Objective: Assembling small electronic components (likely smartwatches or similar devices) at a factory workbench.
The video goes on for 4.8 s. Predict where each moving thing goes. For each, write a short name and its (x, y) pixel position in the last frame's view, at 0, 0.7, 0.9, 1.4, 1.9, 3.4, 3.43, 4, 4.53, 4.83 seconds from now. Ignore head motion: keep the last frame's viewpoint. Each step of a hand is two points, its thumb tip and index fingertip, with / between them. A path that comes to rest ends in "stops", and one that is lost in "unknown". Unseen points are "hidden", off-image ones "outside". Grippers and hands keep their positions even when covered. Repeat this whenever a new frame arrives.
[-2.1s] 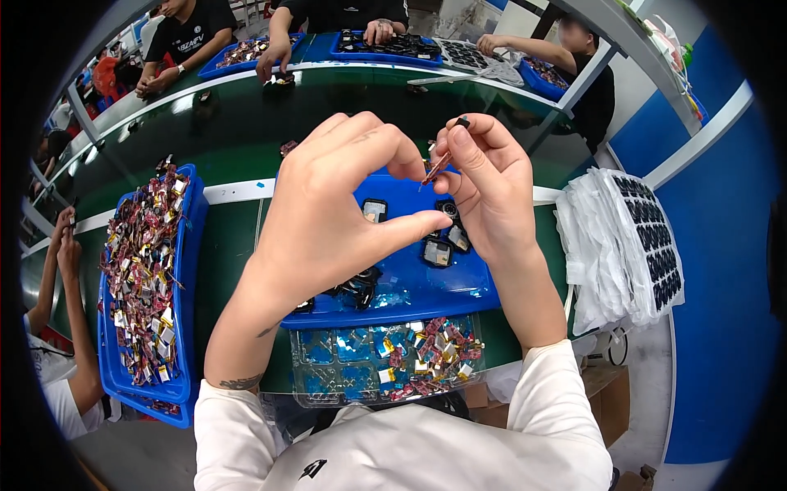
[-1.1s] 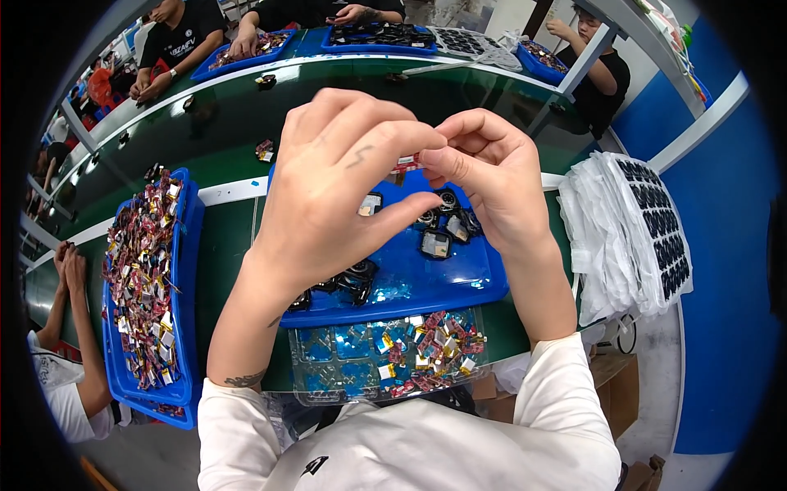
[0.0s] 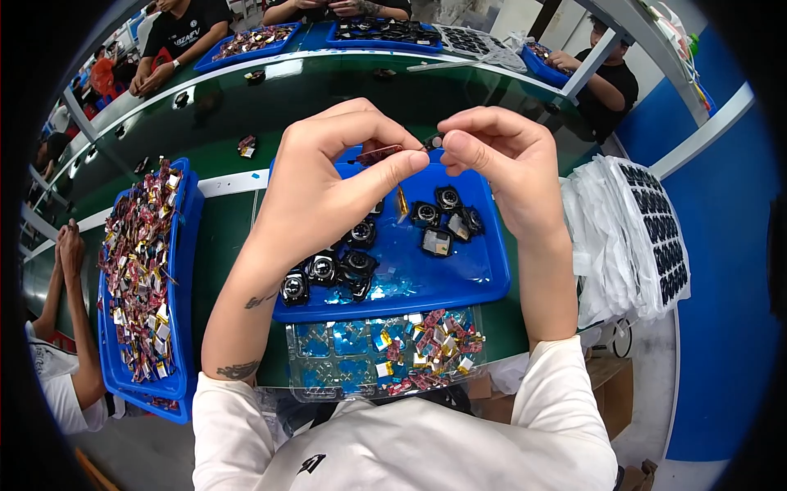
red circuit board with battery: (379, 153) (337, 154) (331, 155) (325, 156) (340, 148) (401, 139) (402, 137) (431, 142) (441, 114) (459, 140)
black smartwatch case: hidden hidden hidden (372, 249) (401, 158) (422, 142) (424, 140) (438, 139) (446, 111) (463, 142)
left hand: (412, 159)/(408, 154) (397, 154)/(390, 159) (396, 149)/(391, 151) (398, 146)/(393, 146) (391, 138)/(387, 139) (402, 144)/(397, 130) (399, 141)/(394, 128) (418, 151)/(412, 150) (342, 81)/(332, 98) (353, 77)/(348, 105)
right hand: (451, 140)/(445, 124) (421, 185)/(435, 193) (414, 220)/(387, 201) (391, 227)/(371, 207) (412, 147)/(404, 126) (434, 128)/(429, 114) (437, 125)/(433, 113) (437, 138)/(450, 129) (450, 107)/(448, 99) (472, 130)/(477, 130)

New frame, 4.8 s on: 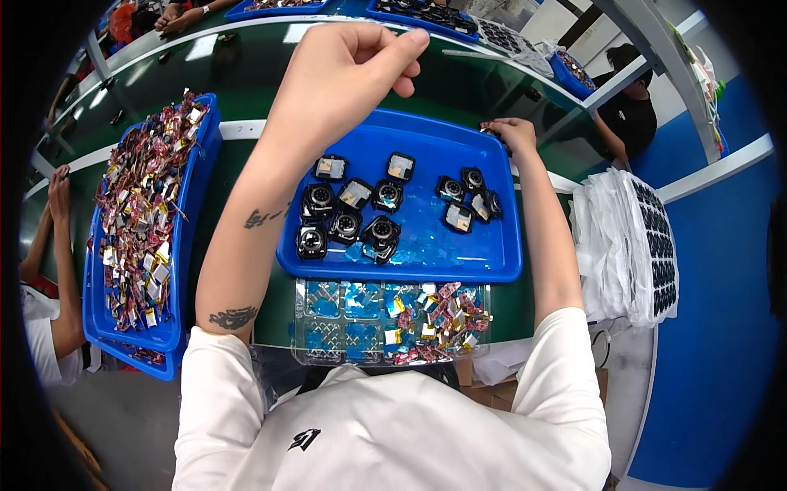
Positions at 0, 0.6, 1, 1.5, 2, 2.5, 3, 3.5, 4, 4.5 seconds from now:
red circuit board with battery: (487, 128) (472, 114) (472, 114) (472, 114) (472, 114) (472, 114) (472, 114) (472, 114) hidden hidden
black smartwatch case: (491, 130) (475, 124) (475, 124) (475, 124) (475, 124) (475, 124) (475, 124) (475, 124) hidden hidden
red circuit board with battery: hidden hidden (465, 182) (470, 99) (475, 131) (462, 132) (458, 113) (435, 106) (433, 82) (430, 103)
left hand: (437, 40)/(418, 66) (449, 69)/(440, 68) (484, 152)/(472, 130) (457, 110)/(461, 92) (459, 111)/(457, 89) (452, 113)/(451, 83) (448, 111)/(445, 101) (444, 124)/(440, 110) (453, 90)/(448, 89) (459, 106)/(451, 107)
right hand: (499, 121)/(502, 123) (417, 323)/(419, 309) (488, 169)/(481, 173) (471, 118)/(468, 103) (475, 143)/(475, 133) (470, 147)/(476, 144) (471, 131)/(455, 118) (475, 120)/(469, 99) (498, 107)/(478, 104) (482, 105)/(472, 106)

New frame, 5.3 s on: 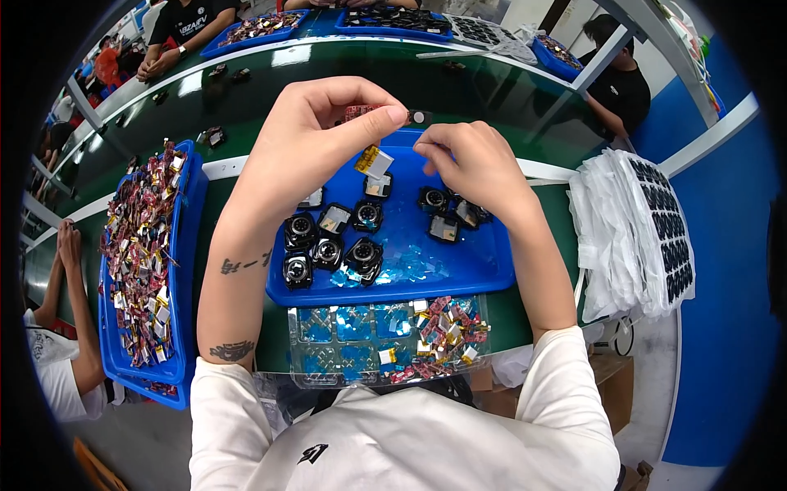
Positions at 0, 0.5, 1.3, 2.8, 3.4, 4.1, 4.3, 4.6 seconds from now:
red circuit board with battery: (360, 114) (350, 122) (363, 122) (431, 118) (414, 108) (429, 125) stops
black smartwatch case: (378, 185) (388, 167) (412, 126) (437, 117) (423, 108) (435, 131) stops
left hand: (399, 118)/(398, 121) (404, 122)/(403, 124) (393, 114)/(386, 120) (415, 128)/(413, 127) (395, 102)/(381, 101) (377, 70)/(372, 97) (393, 95)/(390, 96) (409, 116)/(403, 121)
right hand: (431, 153)/(421, 143) (415, 199)/(380, 186) (413, 125)/(414, 101) (438, 114)/(432, 101) (435, 100)/(434, 94) (461, 168)/(463, 159) (456, 267)/(454, 247) (446, 331)/(437, 323)

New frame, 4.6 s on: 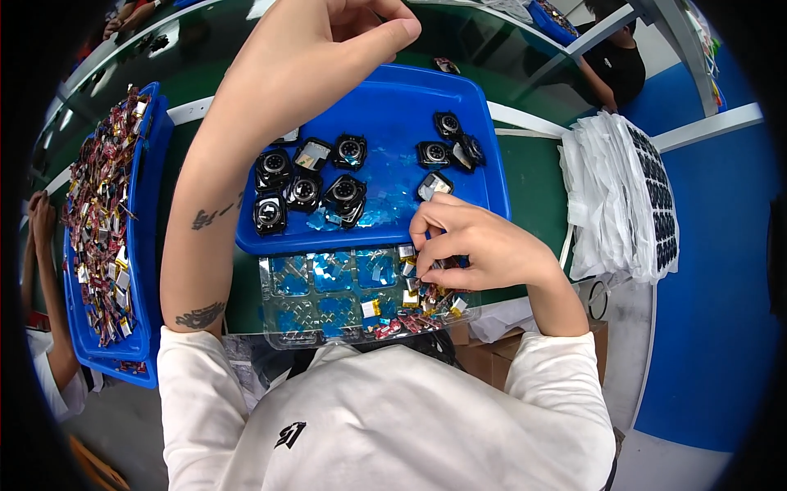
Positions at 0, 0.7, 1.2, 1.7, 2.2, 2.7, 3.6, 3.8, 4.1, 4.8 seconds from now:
red circuit board with battery: hidden (446, 140) (452, 32) (477, 56) (422, 4) (412, 17) (378, 2) (384, 18) (370, 22) (366, 25)
black smartwatch case: (434, 187) (434, 187) (434, 187) (434, 187) (434, 187) (434, 187) (434, 196) (448, 141) (433, 42) (424, 42)
left hand: (418, 30)/(407, 38) (420, 95)/(418, 85) (394, 55)/(367, 62) (418, 71)/(394, 69) (385, 25)/(372, 21) (419, 70)/(411, 66) (412, 44)/(403, 47) (419, 57)/(410, 60) (410, 47)/(399, 51) (395, 41)/(390, 42)
right hand: (435, 279)/(425, 269) (446, 159)/(426, 140) (423, 78)/(429, 54) (418, 96)/(416, 56) (441, 55)/(425, 41) (458, 55)/(454, 70) (443, 192)/(435, 175) (441, 152)/(442, 137) (428, 60)/(416, 23) (414, 53)/(398, 23)

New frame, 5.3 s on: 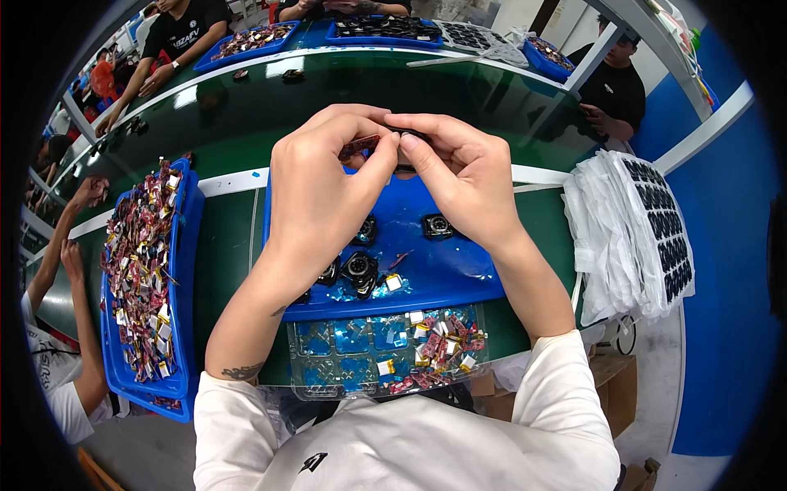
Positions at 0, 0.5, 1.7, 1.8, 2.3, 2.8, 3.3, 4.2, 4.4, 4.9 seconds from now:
red circuit board with battery: (358, 146) (383, 135) (439, 106) (440, 110) (412, 134) (412, 134) (412, 134) (412, 134) hidden hidden
black smartwatch case: (405, 147) (414, 142) (447, 106) (448, 110) (411, 138) (411, 138) (411, 138) (411, 138) hidden hidden
red circuit board with battery: (398, 261) (398, 261) (398, 261) (398, 261) (398, 261) (406, 161) (402, 160) (393, 159) (394, 153) (413, 145)
left hand: (389, 135)/(383, 133) (390, 139)/(386, 129) (346, 81)/(347, 95) (345, 80)/(344, 93) (367, 91)/(364, 93) (391, 178)/(388, 161) (387, 164)/(384, 120) (400, 156)/(398, 146) (405, 152)/(410, 132) (409, 165)/(415, 132)
right hand: (405, 139)/(388, 117) (428, 130)/(412, 109) (437, 101)/(436, 96) (440, 105)/(438, 102) (427, 231)/(413, 221) (416, 166)/(409, 154) (416, 169)/(409, 150) (421, 157)/(427, 146) (437, 133)/(433, 137) (445, 124)/(435, 120)

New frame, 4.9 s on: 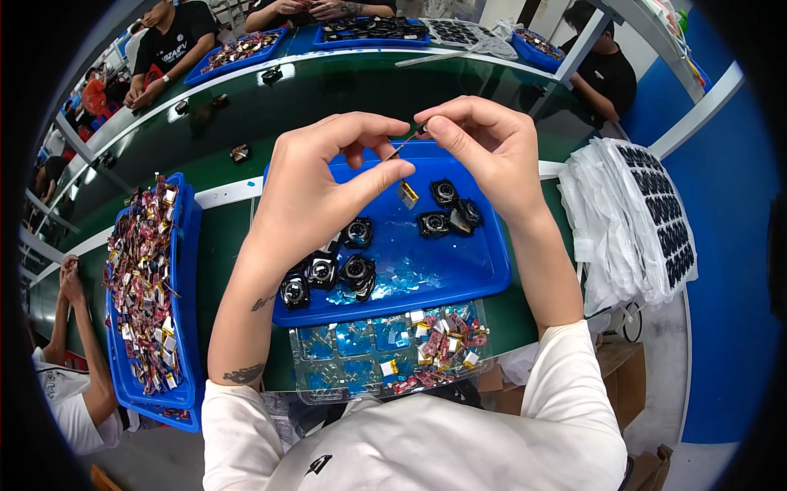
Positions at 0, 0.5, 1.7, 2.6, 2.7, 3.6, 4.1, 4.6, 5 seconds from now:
red circuit board with battery: (401, 146) (392, 140) (359, 146) (358, 136) (352, 132) (358, 151) (357, 152) (360, 154) (389, 140)
black smartwatch case: (444, 191) (444, 191) (444, 191) (444, 191) (444, 193) (408, 150) (400, 151) (401, 157) (412, 141)
left hand: (398, 165)/(402, 133) (394, 148)/(396, 125) (401, 154)/(398, 162) (362, 135)/(374, 111) (357, 132)/(367, 109) (389, 148)/(383, 147) (382, 146)/(380, 143) (383, 145)/(380, 140) (390, 147)/(387, 132)
right hand: (431, 123)/(421, 119) (432, 120)/(423, 115) (424, 158)/(418, 157) (428, 175)/(433, 161) (433, 193)/(444, 174) (414, 143)/(405, 118) (399, 155)/(392, 125) (400, 148)/(392, 132) (422, 129)/(418, 115)

